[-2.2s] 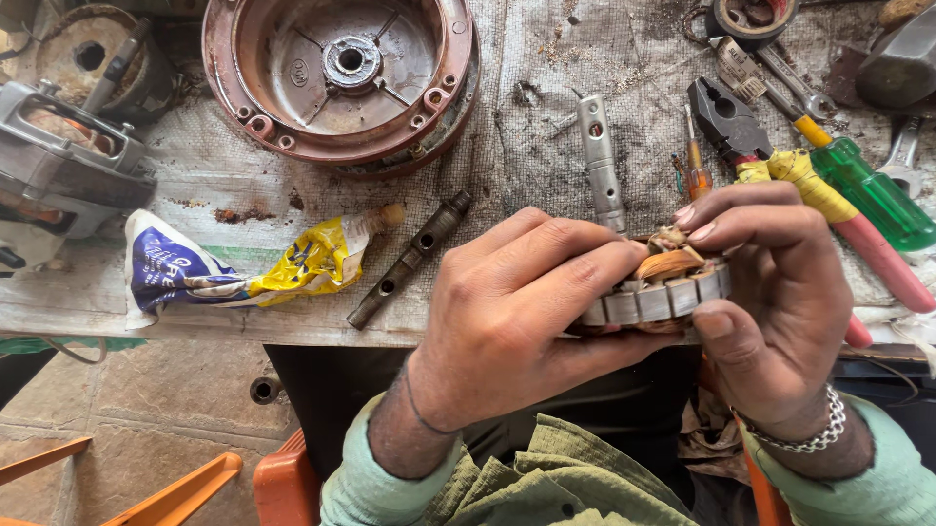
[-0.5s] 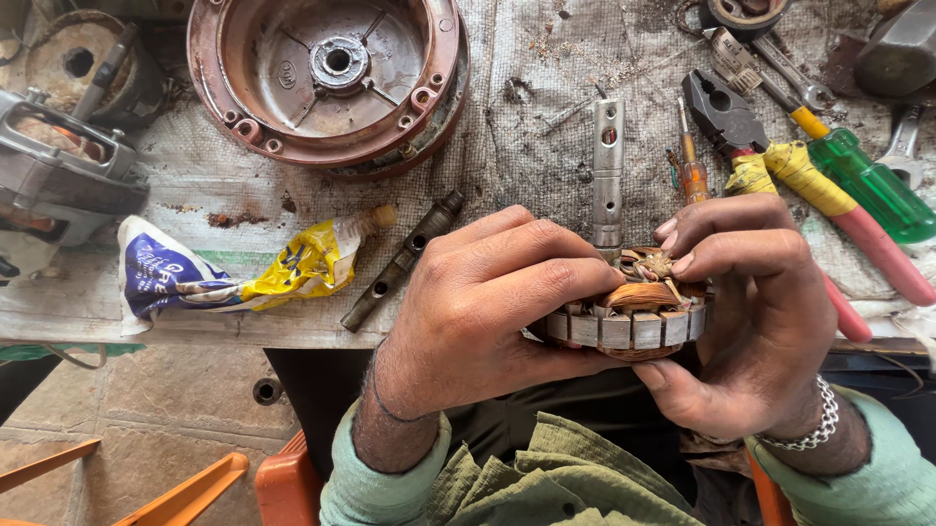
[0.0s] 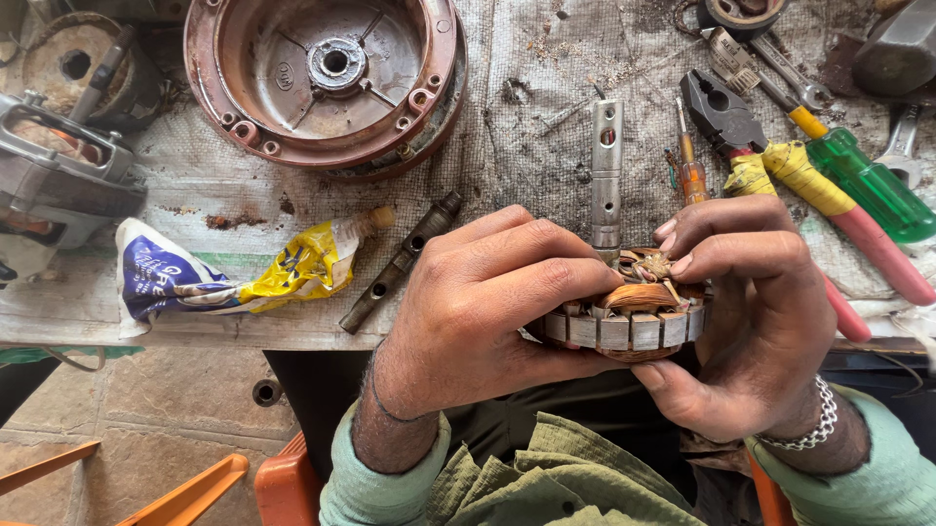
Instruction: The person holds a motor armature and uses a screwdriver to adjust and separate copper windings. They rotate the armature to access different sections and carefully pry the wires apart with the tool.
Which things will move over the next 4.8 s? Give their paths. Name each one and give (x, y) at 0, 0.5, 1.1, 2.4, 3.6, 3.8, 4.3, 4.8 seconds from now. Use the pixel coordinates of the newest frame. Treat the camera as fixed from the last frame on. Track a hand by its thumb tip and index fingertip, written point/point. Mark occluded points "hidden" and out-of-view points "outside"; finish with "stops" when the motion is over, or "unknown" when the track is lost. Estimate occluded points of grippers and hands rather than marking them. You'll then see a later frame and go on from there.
motor armature with copper windings and steel shaft: (614, 294) (614, 297) (614, 292) (611, 281) (624, 256) (623, 253) (620, 255) (619, 246)
right hand: (642, 358)/(698, 259) (639, 358)/(698, 264) (646, 357)/(721, 264) (643, 340)/(727, 265) (682, 296)/(701, 206) (679, 297)/(700, 207) (672, 298)/(697, 210) (690, 278)/(701, 198)

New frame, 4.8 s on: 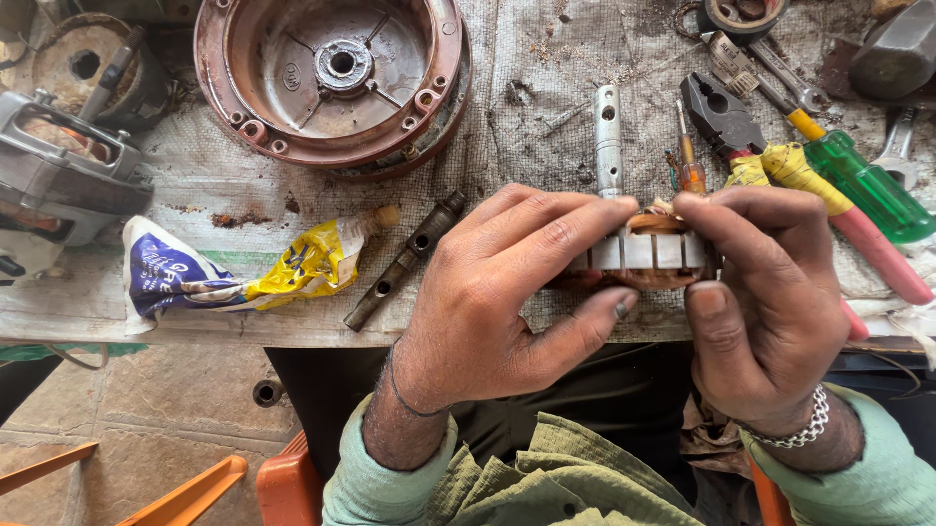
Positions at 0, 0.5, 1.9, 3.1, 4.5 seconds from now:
motor armature with copper windings and steel shaft: (620, 245) (617, 216) (610, 293) (614, 299) (613, 306)
left hand: (619, 299)/(622, 196) (592, 253)/(587, 158) (587, 355)/(613, 274) (589, 365)/(619, 284) (596, 381)/(601, 296)
right hand: (690, 277)/(700, 198) (669, 273)/(706, 176) (652, 341)/(670, 261) (650, 348)/(667, 269) (609, 373)/(691, 284)

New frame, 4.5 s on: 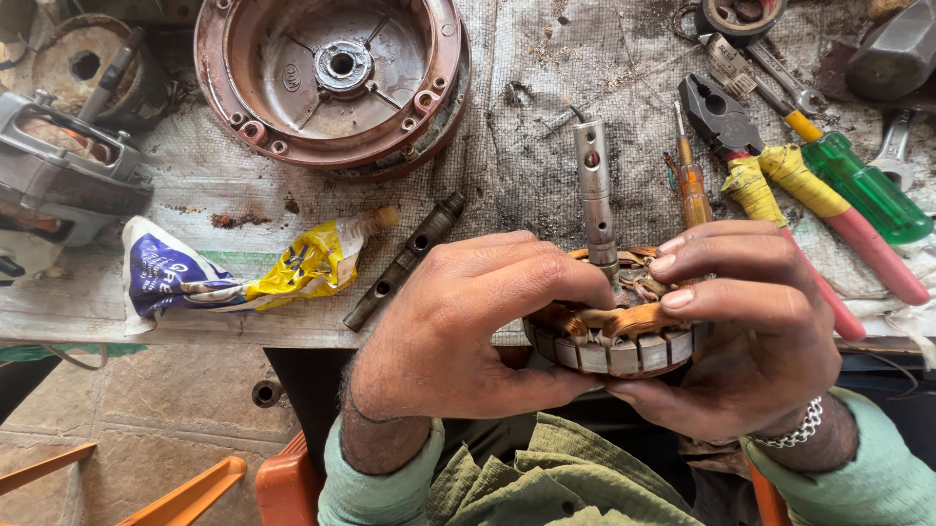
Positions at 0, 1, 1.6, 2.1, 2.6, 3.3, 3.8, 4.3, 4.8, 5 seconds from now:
left hand: (594, 381)/(599, 297) (586, 382)/(583, 312) (584, 385)/(616, 326) (582, 386)/(624, 317) (587, 383)/(626, 314) (577, 383)/(640, 311) (581, 379)/(619, 302) (588, 382)/(628, 309) stops
right hand: (607, 373)/(689, 285) (600, 379)/(684, 296) (601, 384)/(687, 298) (602, 388)/(684, 299) (614, 396)/(681, 298) (609, 392)/(684, 295) (609, 384)/(699, 295) (617, 373)/(673, 316) (638, 367)/(669, 328) (639, 366)/(666, 324)

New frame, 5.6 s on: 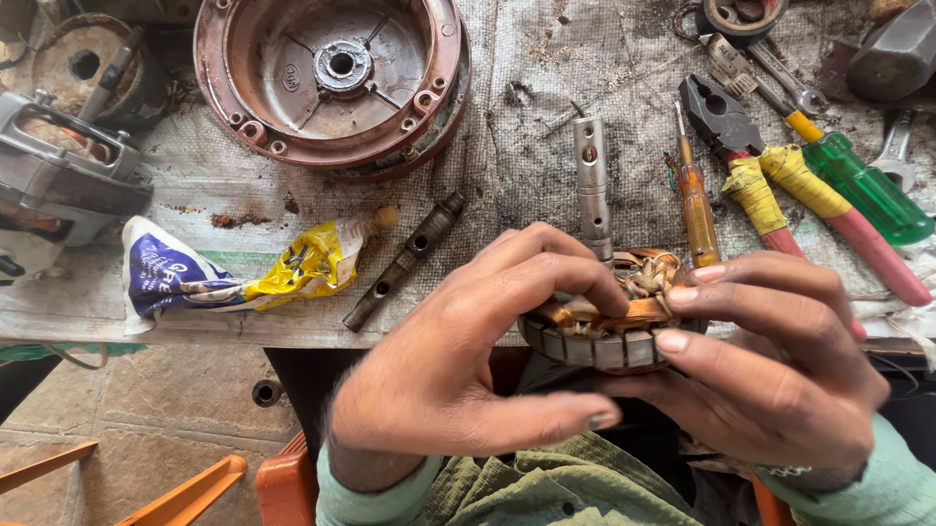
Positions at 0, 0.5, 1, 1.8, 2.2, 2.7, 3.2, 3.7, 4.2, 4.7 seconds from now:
motor armature with copper windings and steel shaft: (608, 305) (604, 315) (603, 313) (603, 315) (602, 317) (606, 303) (608, 301) (608, 298) (638, 266) (672, 287)
left hand: (605, 422)/(615, 302) (609, 374)/(590, 333) (610, 373)/(594, 336) (603, 370)/(598, 335) (590, 371)/(589, 341) (617, 355)/(603, 305) (621, 351)/(578, 261) (602, 407)/(580, 276) (576, 335)/(562, 252) (631, 353)/(624, 271)
right hand: (616, 384)/(667, 334) (603, 398)/(674, 346) (603, 391)/(673, 335) (598, 394)/(668, 342) (601, 399)/(669, 350) (611, 372)/(680, 317) (610, 368)/(686, 314) (612, 370)/(696, 306) (677, 314)/(717, 231) (763, 333)/(761, 274)

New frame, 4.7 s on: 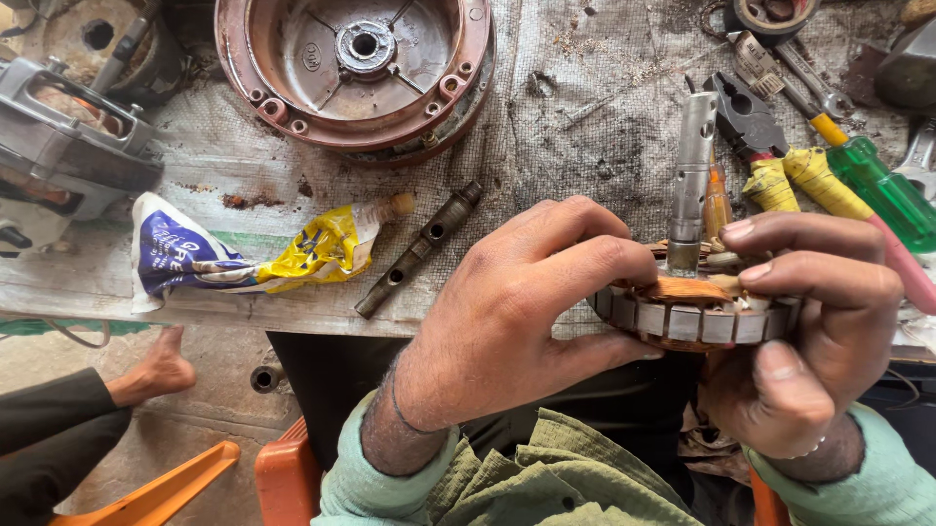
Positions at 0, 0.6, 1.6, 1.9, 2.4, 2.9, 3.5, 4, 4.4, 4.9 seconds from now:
motor armature with copper windings and steel shaft: (687, 286) (690, 289) (664, 285) (664, 283) (664, 296) (688, 279) stops
left hand: (643, 352)/(641, 269) (645, 344)/(647, 275) (683, 378)/(649, 278) (680, 379)/(656, 281) (633, 384)/(633, 284) (640, 345)/(644, 263) (647, 348)/(634, 278) (641, 332)/(640, 275) (649, 338)/(639, 276) (642, 345)/(635, 270)
right hand: (779, 336)/(777, 278) (673, 362)/(758, 268) (674, 349)/(741, 267) (679, 347)/(738, 262) (680, 359)/(736, 277) (738, 331)/(770, 269) (736, 330)/(764, 261) (731, 330)/(759, 252) (728, 331)/(761, 251) (722, 326)/(757, 251)

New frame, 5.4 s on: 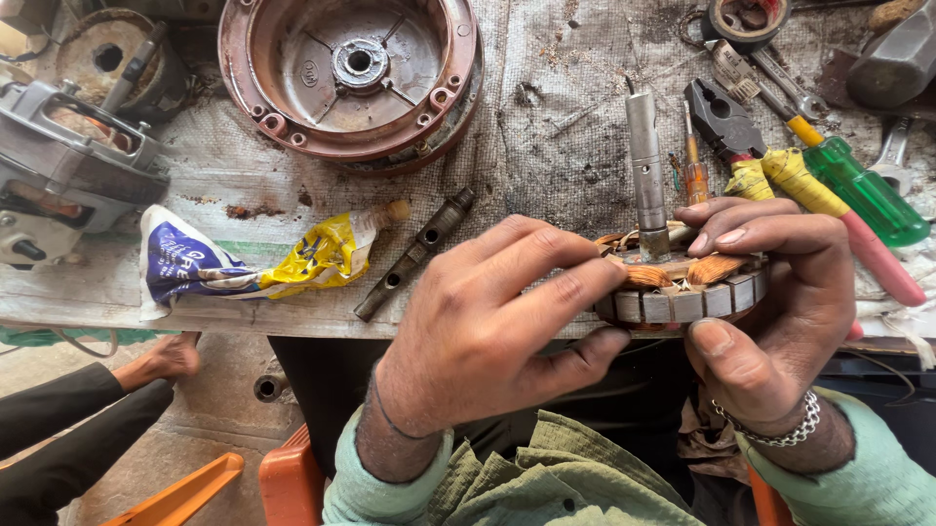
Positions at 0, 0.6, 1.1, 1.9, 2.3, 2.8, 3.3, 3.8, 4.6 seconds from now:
motor armature with copper windings and steel shaft: (668, 273) (662, 280) (644, 293) (632, 294) (627, 301) (630, 289) (632, 293) (637, 291) (642, 294)
small screwdriver with amber handle: (695, 175) (695, 175) (695, 175) (695, 175) (695, 175) (695, 175) (695, 175) (886, 175) (842, 381)
left hand: (616, 338)/(611, 263) (628, 355)/(626, 266) (608, 355)/(608, 278) (603, 352)/(610, 284) (600, 360)/(613, 289) (623, 366)/(618, 274) (639, 364)/(646, 278) (662, 363)/(655, 286) (662, 373)/(660, 301)
right hand: (707, 322)/(741, 248) (690, 330)/(735, 253) (650, 345)/(714, 265) (624, 381)/(715, 272) (617, 395)/(717, 289) (696, 348)/(734, 244) (714, 227)/(689, 203) (839, 201)/(834, 189) (840, 376)/(800, 314)

